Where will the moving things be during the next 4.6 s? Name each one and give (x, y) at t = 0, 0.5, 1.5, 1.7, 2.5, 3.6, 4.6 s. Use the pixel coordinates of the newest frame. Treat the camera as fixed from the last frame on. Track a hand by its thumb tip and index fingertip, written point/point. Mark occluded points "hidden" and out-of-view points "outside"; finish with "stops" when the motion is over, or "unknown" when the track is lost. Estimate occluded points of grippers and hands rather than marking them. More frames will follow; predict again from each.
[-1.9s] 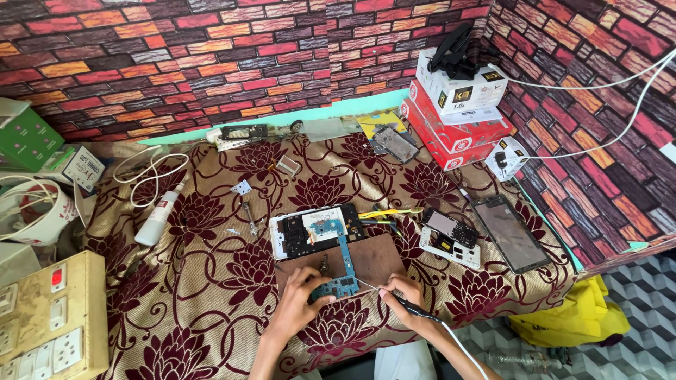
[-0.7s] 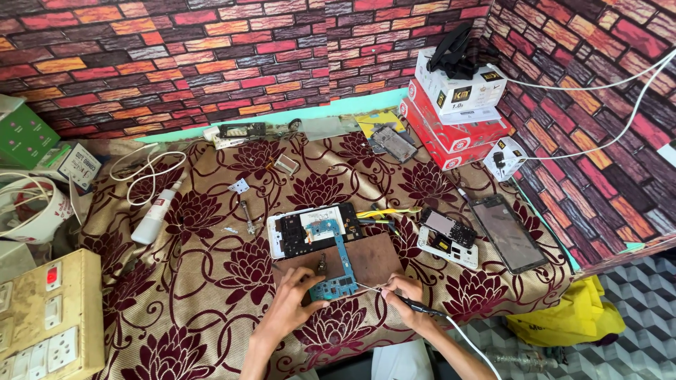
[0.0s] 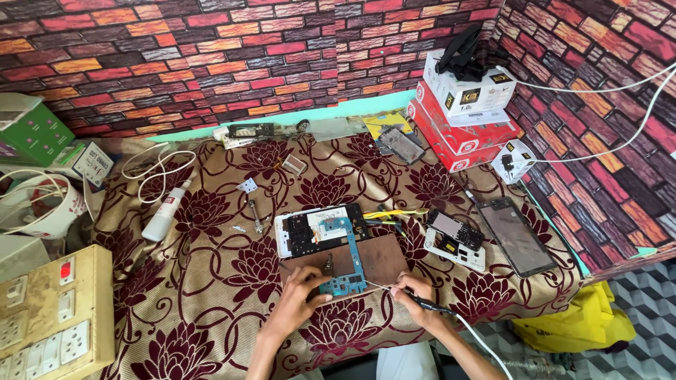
blue phone circuit board: (355, 253) (359, 251) (360, 250) (355, 248) (344, 262) (345, 258) (344, 253)
left hand: (331, 300)/(331, 278) (334, 295)/(327, 276) (344, 297)/(333, 278) (349, 299)/(334, 280) (359, 300)/(348, 290) (327, 293)/(307, 256) (320, 284)/(303, 258)
right hand: (394, 290)/(398, 296) (399, 287)/(401, 291) (399, 283)/(400, 288) (397, 282)/(399, 285) (390, 283)/(393, 282) stops

